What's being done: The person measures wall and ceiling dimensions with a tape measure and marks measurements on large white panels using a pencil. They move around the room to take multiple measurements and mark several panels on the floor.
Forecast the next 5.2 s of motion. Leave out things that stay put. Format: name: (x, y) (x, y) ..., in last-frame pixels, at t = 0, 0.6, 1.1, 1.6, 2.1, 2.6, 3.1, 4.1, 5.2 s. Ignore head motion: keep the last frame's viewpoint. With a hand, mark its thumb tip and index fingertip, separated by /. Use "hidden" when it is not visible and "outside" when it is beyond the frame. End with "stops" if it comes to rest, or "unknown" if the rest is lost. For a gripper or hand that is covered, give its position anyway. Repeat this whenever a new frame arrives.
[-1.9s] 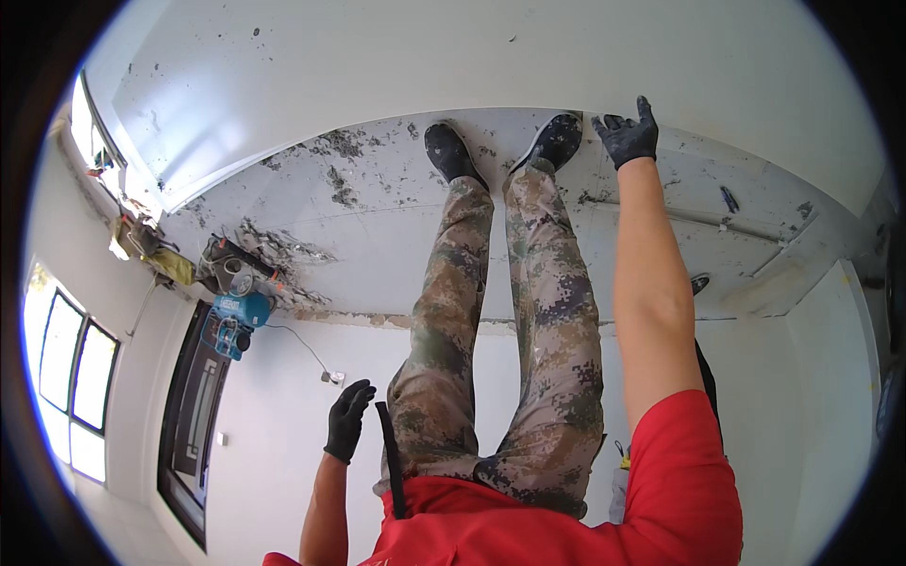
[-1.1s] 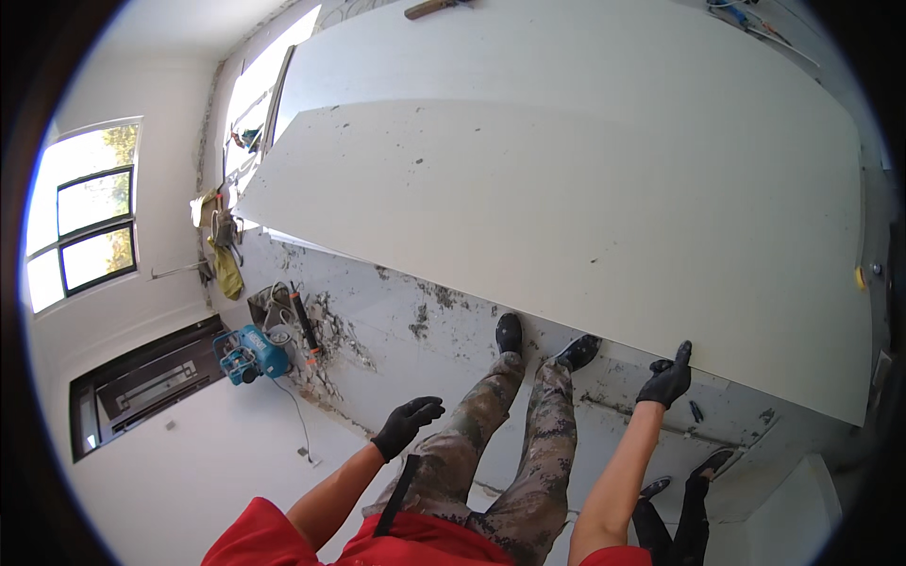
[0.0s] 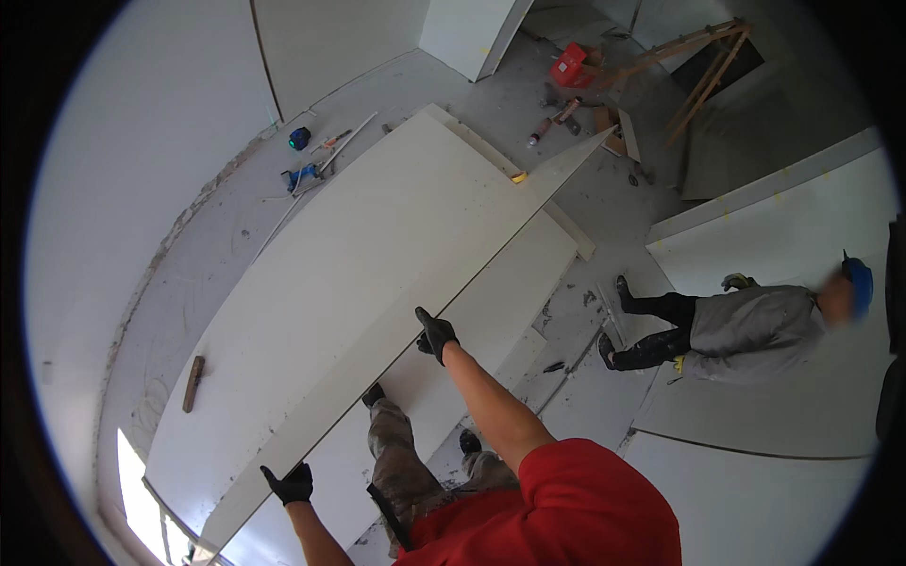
long white wall panel: (396, 334) (413, 286) (489, 229) (564, 106) (610, 47) (630, 23) (600, 0) outside outside
left hand: (258, 464)/(278, 446) (248, 440)/(274, 450) (263, 443)/(288, 453) (350, 254)/(381, 268) (490, 53)/(507, 64) (578, 15)/(592, 20) (540, 2)/(552, 8) outside outside
right hand: (416, 306)/(421, 328) (425, 286)/(427, 296) (540, 183)/(541, 201) (622, 71)/(620, 83) (641, 24)/(644, 33) (653, 9)/(656, 16) outside outside outside

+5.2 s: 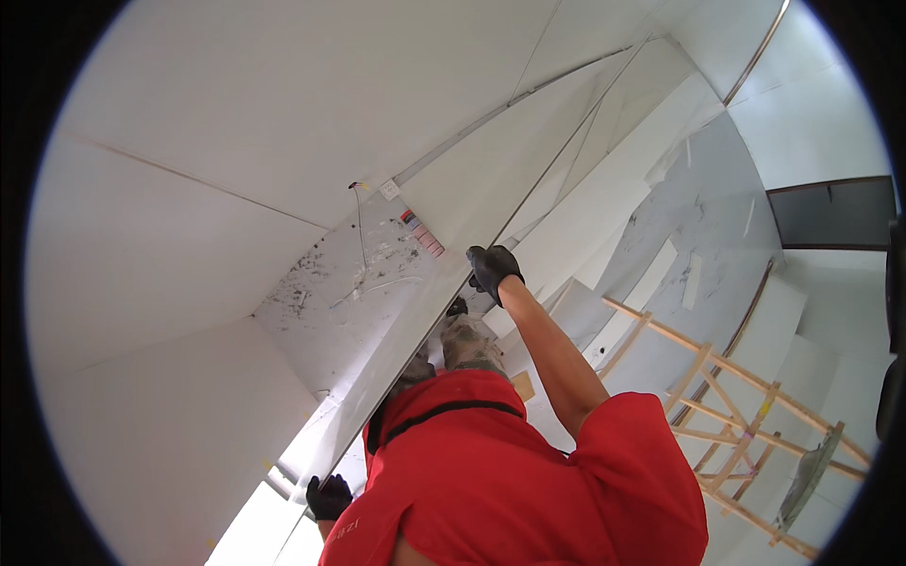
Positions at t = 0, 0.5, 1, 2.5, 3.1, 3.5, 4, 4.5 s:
long white wall panel: (446, 283) (480, 209) (489, 186) (512, 76) (481, 62) (495, 59) stops
left hand: (313, 478)/(326, 479) (332, 425)/(344, 418) (409, 313)/(412, 310) (477, 103)/(483, 107) (453, 85)/(463, 89) (468, 76)/(476, 93) (484, 318)/(493, 336) (379, 396)/(390, 394)
right hand: (470, 252)/(474, 271) (511, 186)/(515, 202) (574, 119)/(572, 128) (611, 52)/(608, 58) (588, 37)/(590, 44) (567, 27)/(571, 39) (577, 112)/(587, 125) (415, 158)/(432, 171)

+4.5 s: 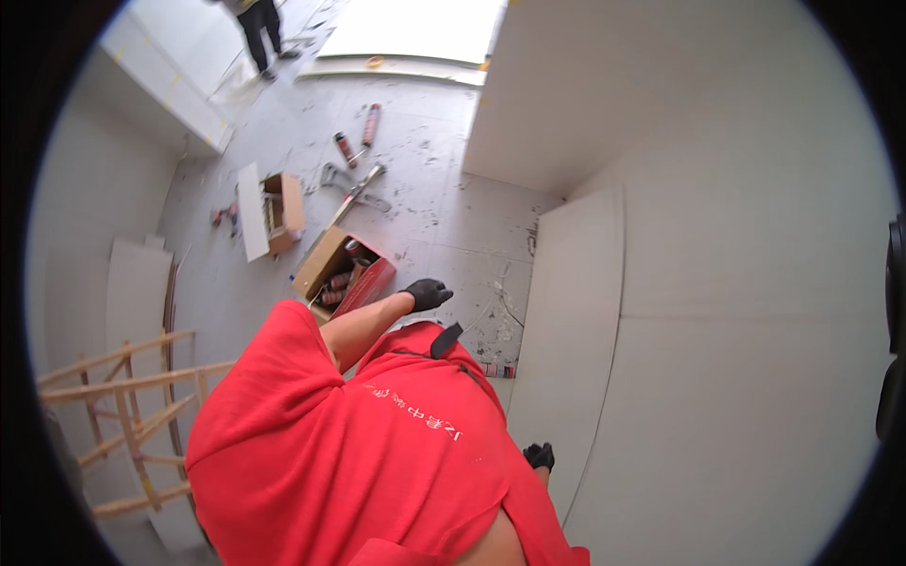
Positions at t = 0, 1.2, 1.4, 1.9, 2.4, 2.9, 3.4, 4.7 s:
left hand: (453, 295)/(443, 296) (367, 191)/(362, 191) (339, 147)/(339, 149) (335, 70)/(336, 77) (358, 6)/(359, 9) outside outside outside
right hand: (549, 441)/(533, 442) (399, 75)/(404, 82) (412, 65)/(418, 73) (441, 37)/(445, 46) (456, 5)/(456, 11) outside/(481, 2) (510, 12)/(506, 15) outside/(566, 2)

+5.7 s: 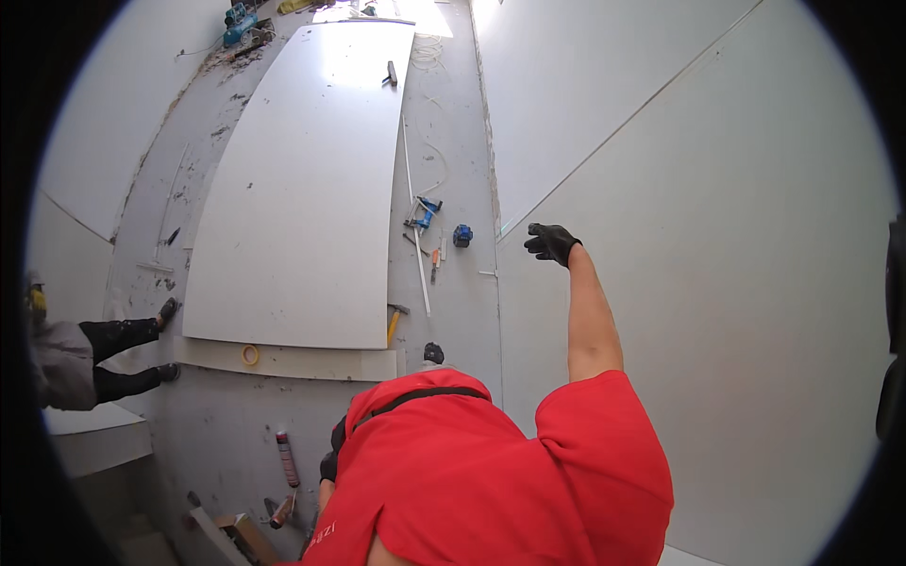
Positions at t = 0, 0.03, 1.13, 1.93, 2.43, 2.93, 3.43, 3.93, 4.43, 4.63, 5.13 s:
left hand: (342, 456)/(340, 454) (341, 453)/(339, 450) (337, 434)/(338, 431) (303, 401)/(300, 401) (299, 444)/(301, 442) (314, 460)/(319, 461) (316, 464)/(320, 466) (292, 440)/(299, 442) (232, 361)/(234, 361) (186, 317)/(188, 320) unknown
right hand: (531, 226)/(527, 233) (549, 236)/(543, 244) (615, 306)/(617, 309) (461, 446)/(459, 451) (494, 380)/(495, 385) (469, 364)/(475, 366) (447, 338)/(451, 336) (458, 370)/(465, 371) (353, 269)/(361, 277) (297, 182)/(303, 189) (199, 116)/(205, 121)

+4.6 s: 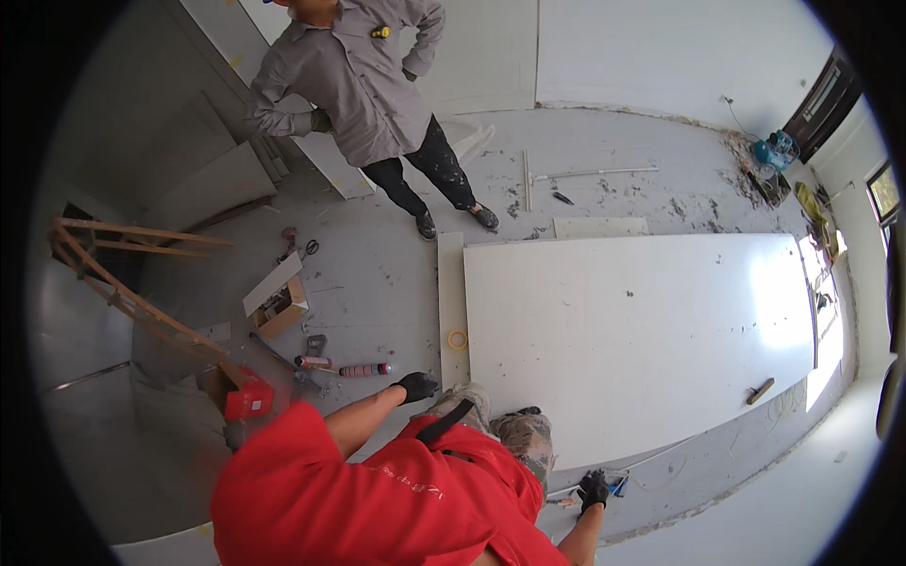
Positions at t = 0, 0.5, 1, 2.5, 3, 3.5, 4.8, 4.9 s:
yellow and black tape measure: (381, 33) (376, 35) (390, 32) (861, 318) (875, 340) (886, 345) hidden hidden
left hand: (437, 388)/(436, 386) (397, 30)/(382, 20) (431, 7)/(419, 4) (876, 305)/(876, 302) unknown
right hand: (593, 472)/(589, 472) (678, 300)/(673, 305) (677, 290)/(673, 301) (872, 311)/(875, 310) (884, 333)/(881, 333) unknown

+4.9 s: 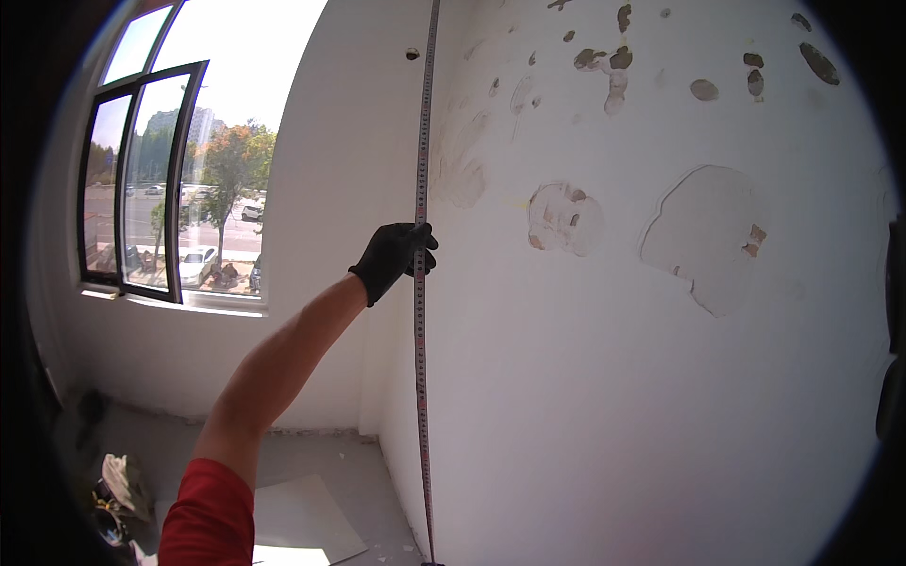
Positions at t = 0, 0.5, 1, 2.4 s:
yellow and black tape measure: (430, 563) (404, 406) (377, 313) (379, 304)
left hand: (416, 237)/(420, 261) (451, 186)/(453, 181) (437, 189)/(437, 172) (421, 214)/(418, 189)
right hand: outside/(418, 562) (413, 423)/(407, 423) (398, 334)/(393, 336) (409, 304)/(406, 309)

